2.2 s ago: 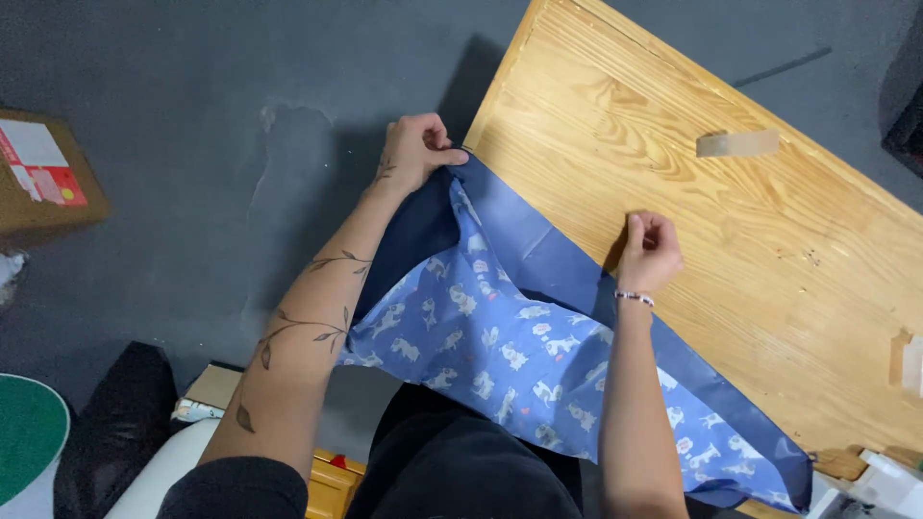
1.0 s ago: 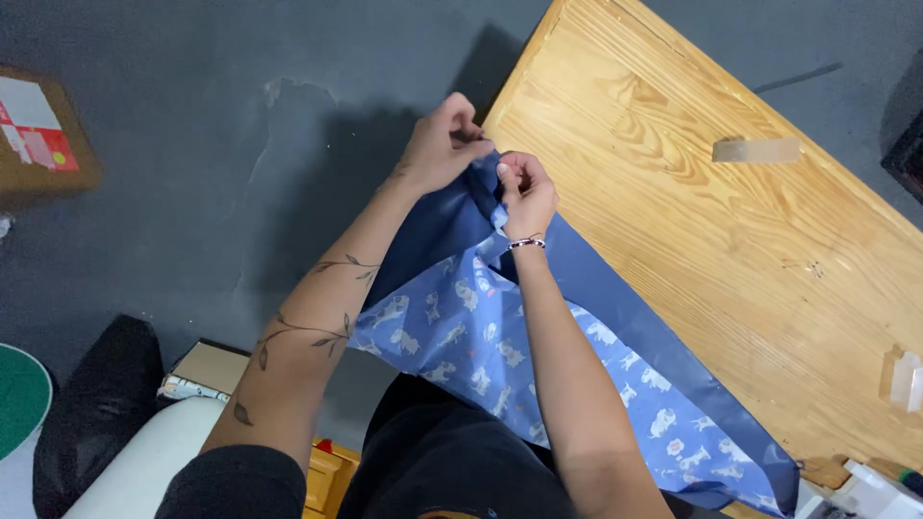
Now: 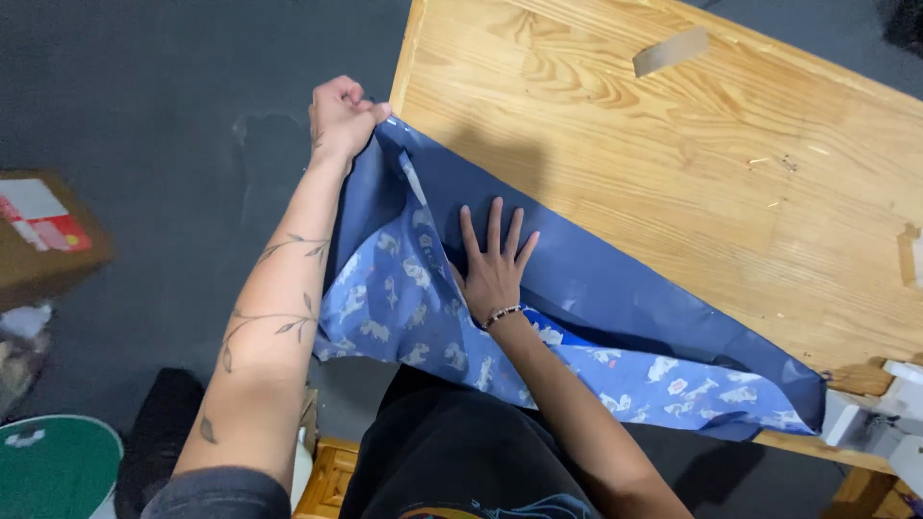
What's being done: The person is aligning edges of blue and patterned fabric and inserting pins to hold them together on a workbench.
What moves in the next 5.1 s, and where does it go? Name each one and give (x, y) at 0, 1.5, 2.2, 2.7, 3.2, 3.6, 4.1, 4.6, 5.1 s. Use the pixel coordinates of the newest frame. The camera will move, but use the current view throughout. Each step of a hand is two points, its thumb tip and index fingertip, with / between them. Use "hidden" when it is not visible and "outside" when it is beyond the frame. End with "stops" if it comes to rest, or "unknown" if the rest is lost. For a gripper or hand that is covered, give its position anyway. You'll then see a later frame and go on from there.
blue fabric piece with patterned lining: (512, 317) (567, 324) (579, 326) (560, 319) (545, 327) (541, 328) (520, 323) stops
left hand: (383, 114)/(359, 109) (518, 218)/(443, 143) (545, 223)/(448, 145) (538, 225)/(442, 146) (536, 226)/(440, 148) (530, 223)/(435, 148) (507, 209)/(429, 149) (510, 222)/(491, 200) (486, 227)/(498, 205)
right hand: (440, 257)/(465, 209) (486, 272)/(488, 237) (751, 194)/(758, 189) (755, 207)/(766, 207) (739, 220)/(748, 218) (541, 208)/(539, 206) (507, 211)/(511, 209) (509, 208)/(512, 209) (502, 202)/(509, 204)

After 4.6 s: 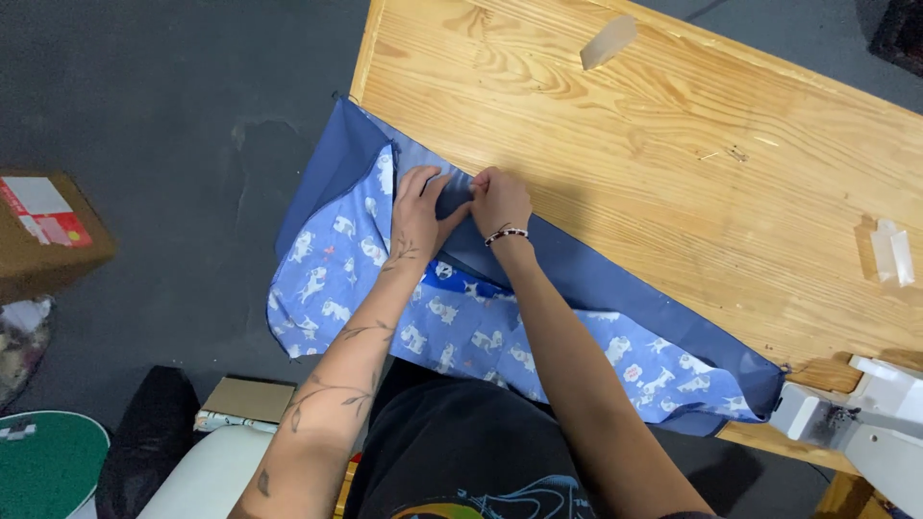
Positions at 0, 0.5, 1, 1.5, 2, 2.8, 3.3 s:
blue fabric piece with patterned lining: (483, 303) (478, 303) (508, 294) (522, 301) (532, 303) (523, 304) (535, 304)
left hand: (469, 198)/(450, 175) (446, 201)/(456, 180) (485, 223)/(471, 178) (556, 267)/(558, 210) (575, 283)/(594, 248) (550, 238)/(552, 224) (569, 230)/(575, 233)
right hand: (475, 189)/(477, 190) (465, 181)/(472, 183) (680, 165)/(678, 155) (705, 171)/(716, 167) (655, 279)/(650, 282) (578, 253)/(579, 248) (579, 248)/(581, 246)

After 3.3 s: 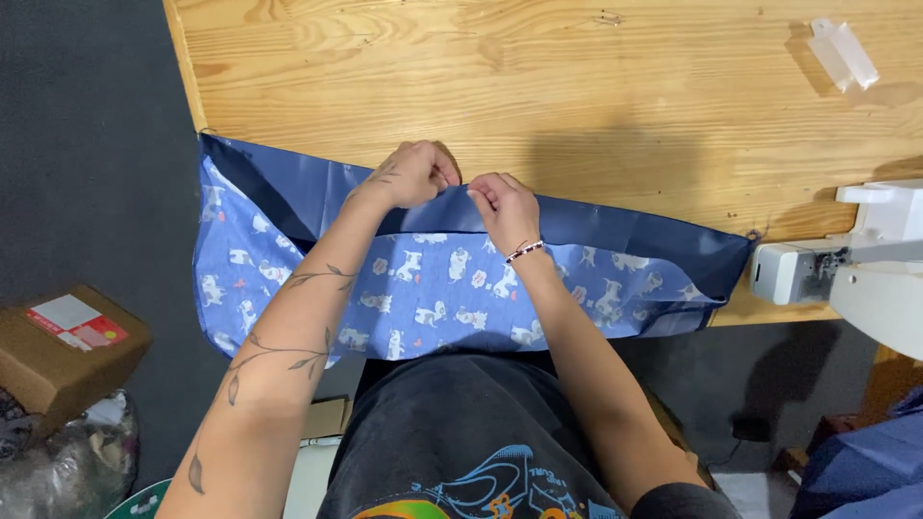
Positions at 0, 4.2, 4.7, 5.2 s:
blue fabric piece with patterned lining: (447, 267) outside outside outside
right hand: (473, 194)/(473, 191) outside outside outside

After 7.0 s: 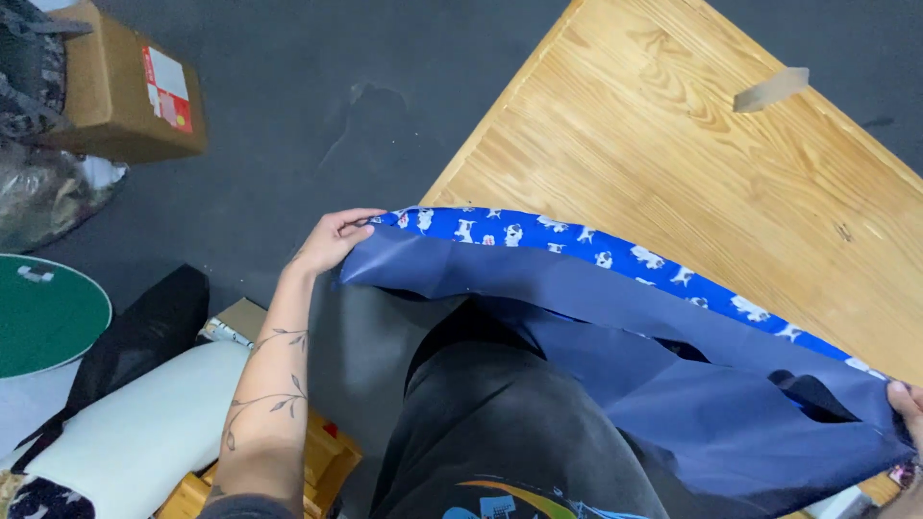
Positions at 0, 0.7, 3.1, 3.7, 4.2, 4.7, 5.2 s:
blue fabric piece with patterned lining: (642, 339) (638, 380) (667, 402) (547, 337) (576, 279) (584, 275) (648, 279)
left hand: (371, 226)/(385, 214) (360, 259)/(367, 247) (402, 282)/(394, 271) (260, 128)/(269, 119) (421, 20)/(413, 28) (441, 52)/(428, 42) (743, 148)/(743, 144)
right hand: (887, 377)/(875, 386) (890, 433)/(903, 433) unknown

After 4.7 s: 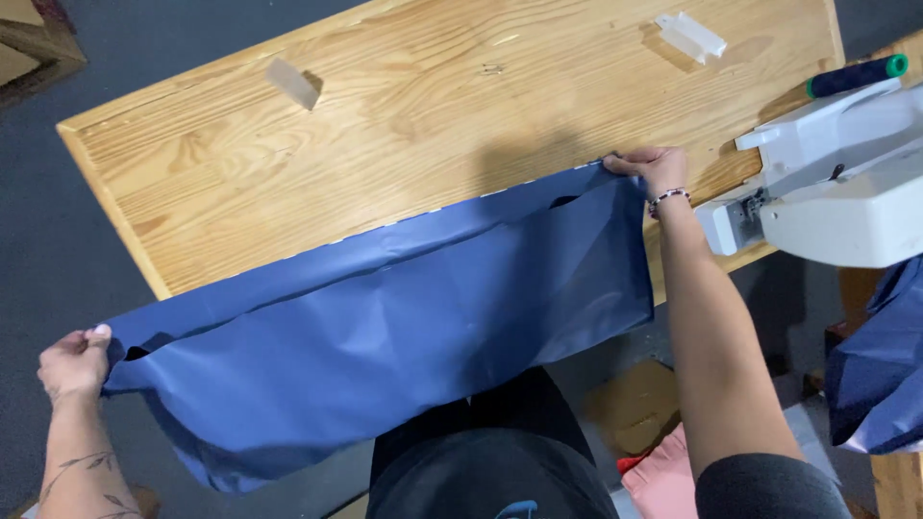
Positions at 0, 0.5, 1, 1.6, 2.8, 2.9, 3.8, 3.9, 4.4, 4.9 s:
blue fabric piece with patterned lining: (397, 317) (414, 293) (441, 254) (448, 264) (431, 282) (427, 284) (399, 300) (401, 299) (399, 295) (396, 292)
left hand: (105, 327)/(89, 331) (323, 148)/(320, 144) (608, 162)/(610, 151) (617, 163)/(607, 136) (575, 168)/(569, 157) (572, 165)/(567, 152) (567, 167)/(564, 157) (566, 168)/(563, 158) (564, 152)/(565, 151) (552, 163)/(559, 164)
right hand: (604, 162)/(614, 156) (601, 153)/(616, 164) (601, 136)/(608, 132) (663, 125)/(661, 121) (608, 150)/(606, 147) (607, 146)/(606, 143) (592, 177)/(594, 161) (590, 173)/(593, 161) (589, 164)/(592, 158) (481, 67)/(485, 60)

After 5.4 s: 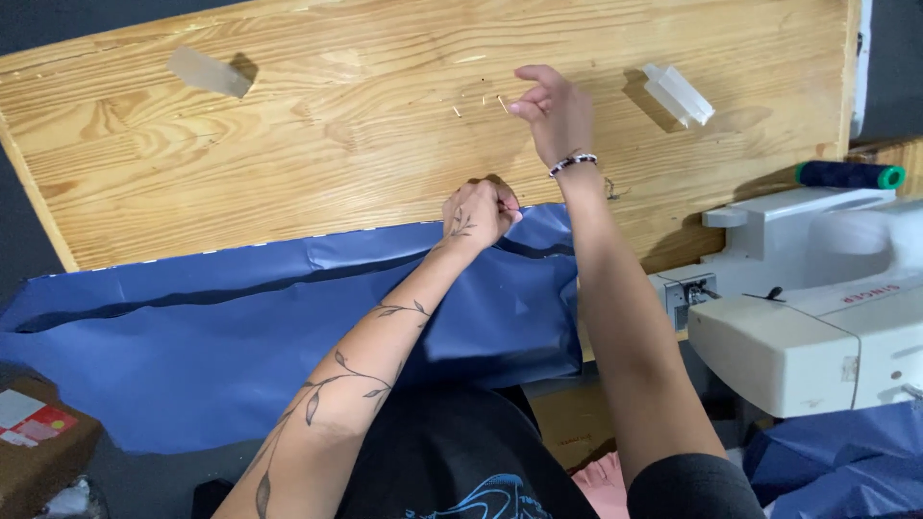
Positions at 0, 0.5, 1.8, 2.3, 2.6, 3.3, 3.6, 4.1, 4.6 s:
small sewing pin: (503, 104) (528, 209) (518, 221) hidden hidden hidden hidden hidden hidden
left hand: (515, 214)/(514, 213) (516, 210)/(520, 212) (510, 224)/(522, 216) (444, 238)/(448, 226) (399, 239)/(402, 236) (399, 241)/(400, 233) (397, 239)/(398, 229) (386, 239)/(384, 228) (380, 236)/(383, 229)
right hand: (510, 106)/(513, 78) (539, 218)/(539, 209) (522, 231)/(538, 197) (558, 180)/(560, 173) (536, 112)/(536, 113) (520, 227)/(521, 220) (519, 220)/(524, 216) (523, 216)/(528, 209) (403, 236)/(403, 228)

